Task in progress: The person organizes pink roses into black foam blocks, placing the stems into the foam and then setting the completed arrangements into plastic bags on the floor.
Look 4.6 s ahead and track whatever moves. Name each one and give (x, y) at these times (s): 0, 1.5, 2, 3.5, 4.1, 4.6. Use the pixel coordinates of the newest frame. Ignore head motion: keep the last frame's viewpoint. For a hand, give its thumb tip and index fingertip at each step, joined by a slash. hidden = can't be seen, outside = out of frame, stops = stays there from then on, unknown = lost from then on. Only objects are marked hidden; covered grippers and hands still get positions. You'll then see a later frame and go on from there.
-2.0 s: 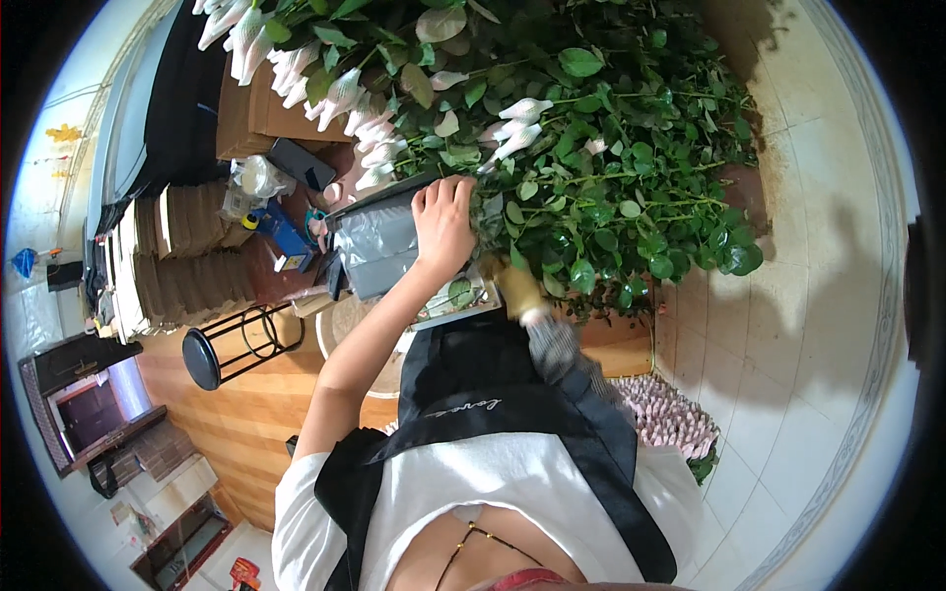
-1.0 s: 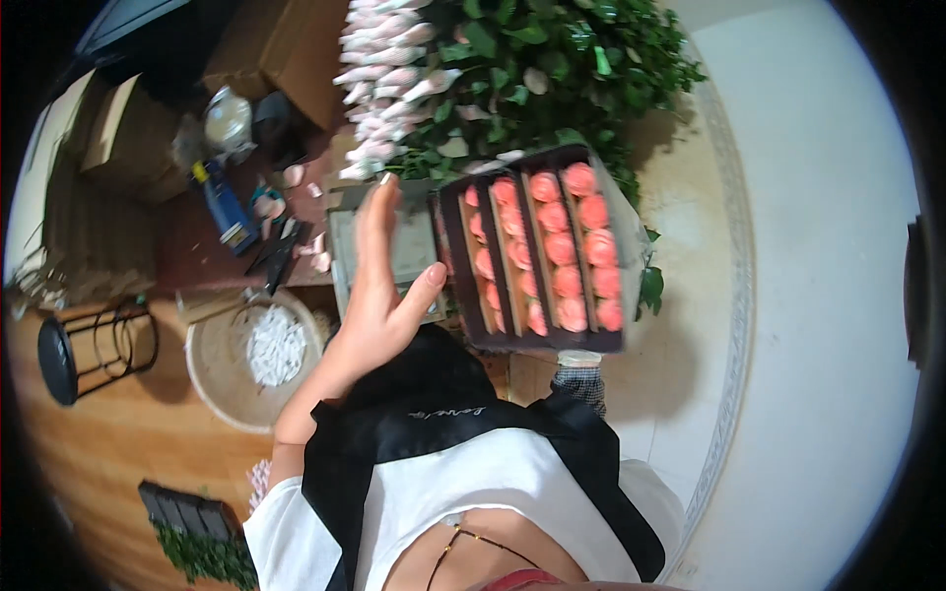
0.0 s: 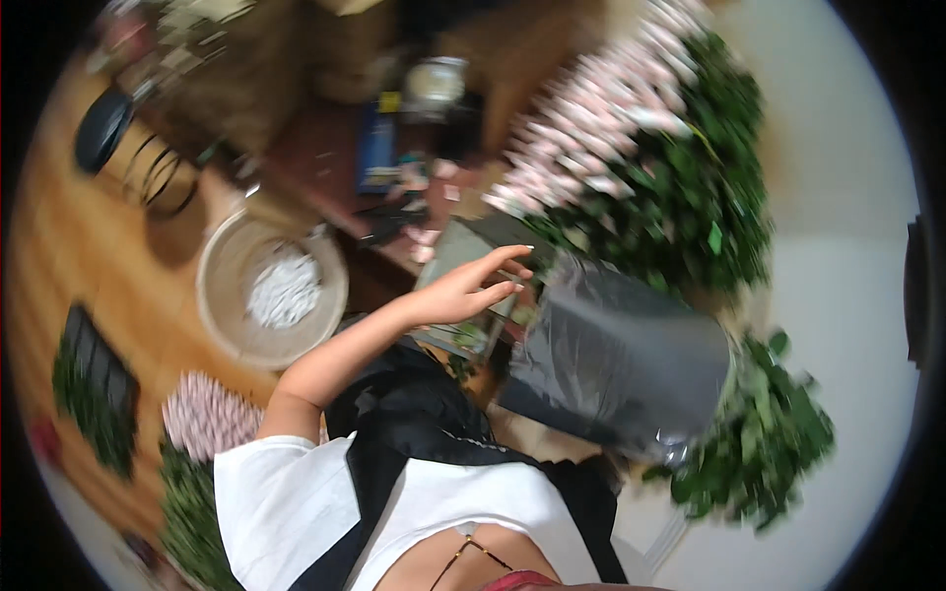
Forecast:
rose bouquet in black wrap: (658, 377) (35, 251) hidden (58, 307) stops
left hand: (517, 302)/(530, 253) (66, 338)/(67, 345) (29, 259)/(37, 271) (52, 398)/(54, 404) unknown

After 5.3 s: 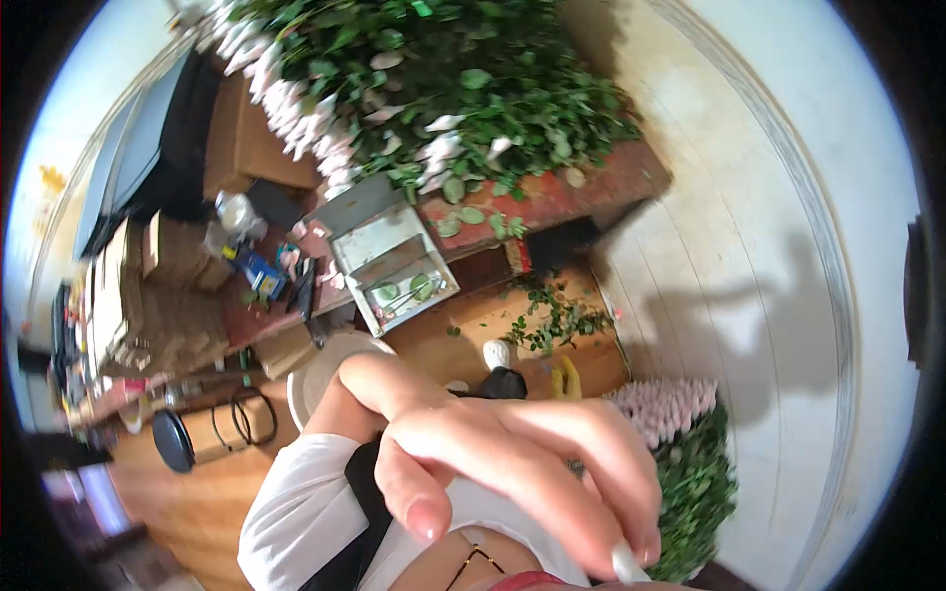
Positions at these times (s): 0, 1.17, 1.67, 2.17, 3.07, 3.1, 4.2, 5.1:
black corrugated wrapping sheet: hidden (102, 183) (98, 171) (107, 154) (231, 159) (237, 157) (403, 257) (395, 255)
left hand: (414, 504)/(567, 556) (103, 238)/(101, 215) (74, 172)/(69, 179) (93, 183)/(100, 187) (186, 170)/(186, 129) (193, 164)/(193, 120) (410, 275)/(394, 242) (321, 267)/(319, 267)
right hand: (556, 372)/(562, 358) (379, 241)/(370, 221) (331, 130)/(316, 116) (283, 116)/(274, 96) (274, 95)/(240, 95) (272, 89)/(243, 89) (344, 229)/(337, 214) (423, 260)/(383, 231)

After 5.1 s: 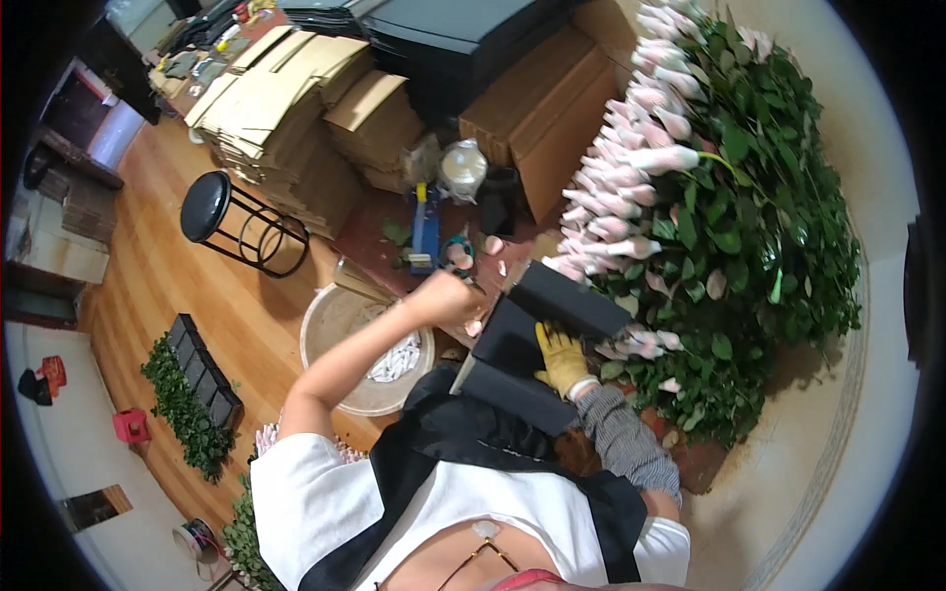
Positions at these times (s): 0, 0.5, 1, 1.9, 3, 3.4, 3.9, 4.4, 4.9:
small brown cardboard divider: hidden (389, 86) (478, 315) (505, 320) (516, 326) (525, 323) stops
long-stemmed pink rose: hidden hidden hidden hidden (675, 286) (575, 394) (564, 394) (554, 394) (562, 401)
long-stemmed pink rose: hidden hidden hidden hidden hidden (717, 166) (712, 169) (745, 105) (813, 151)
left hand: (480, 309)/(478, 303) (373, 102)/(370, 86) (450, 297)/(448, 302) (495, 352)/(495, 339) (505, 336)/(496, 340) (505, 327)/(496, 333) (512, 344)/(513, 322) (494, 349)/(503, 341) (495, 356)/(507, 344)
right hand: (539, 374)/(544, 323) (536, 375)/(542, 324) (534, 371)/(540, 324) (514, 369)/(507, 344) (727, 350)/(728, 332) (605, 418)/(605, 403) (773, 212)/(780, 196) (786, 164)/(792, 152) (846, 182)/(849, 181)

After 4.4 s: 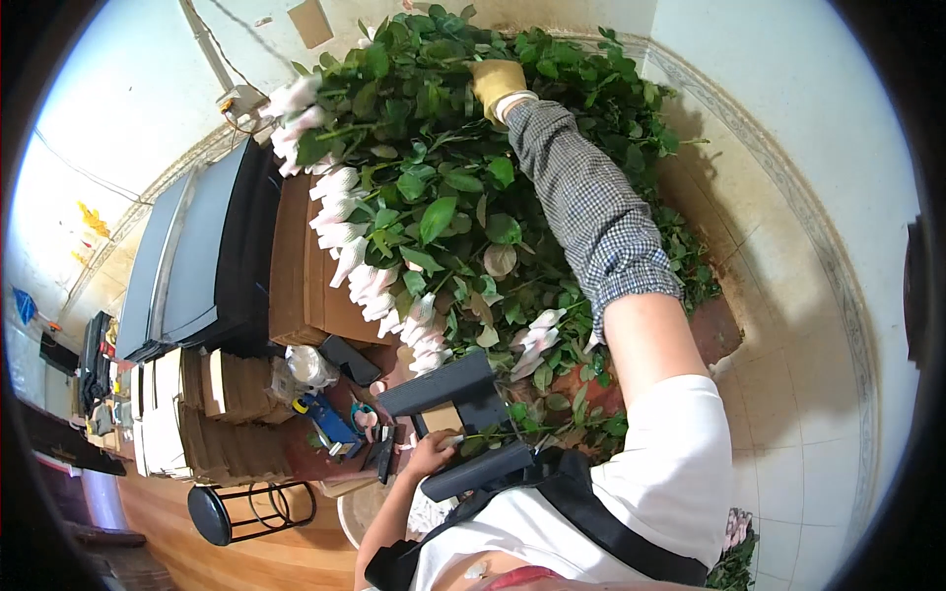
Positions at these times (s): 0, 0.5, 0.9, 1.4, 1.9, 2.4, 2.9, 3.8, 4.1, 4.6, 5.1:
long-stemmed pink rose: (436, 86) (494, 53) (483, 160) (492, 348) (543, 415) (543, 428) (534, 409) (534, 421) (535, 418) hidden hidden
rose with small pale bud: hidden hidden hidden (538, 369) (521, 339) (521, 339) (521, 339) (521, 339) (521, 339) (521, 339) hidden
right hand: (489, 91)/(484, 76) (513, 43)/(520, 37) (553, 170)/(543, 158) (571, 344)/(555, 334) (579, 412)/(566, 407) (578, 423)/(573, 403) (576, 399)/(563, 389) (577, 417)/(566, 406) (582, 356)/(577, 328) (530, 201)/(524, 191) (538, 179)/(526, 158)

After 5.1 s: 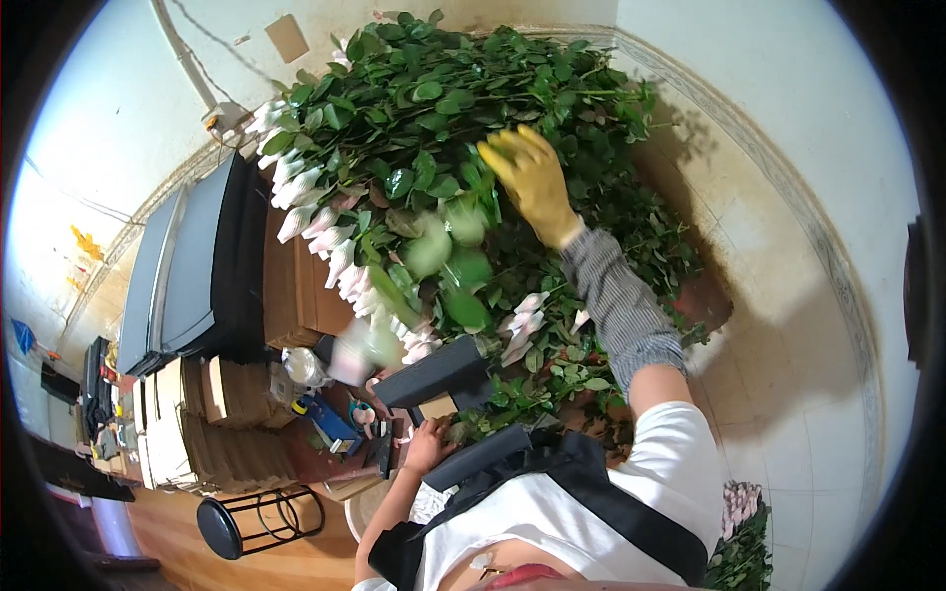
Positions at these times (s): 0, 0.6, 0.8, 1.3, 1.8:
long-stemmed pink rose: (440, 259) (407, 84) (437, 79) (556, 377) (542, 384)
right hand: (503, 168)/(490, 149) (453, 79)/(438, 73) (485, 86)/(462, 72) (573, 375)/(562, 370) (527, 214)/(509, 189)

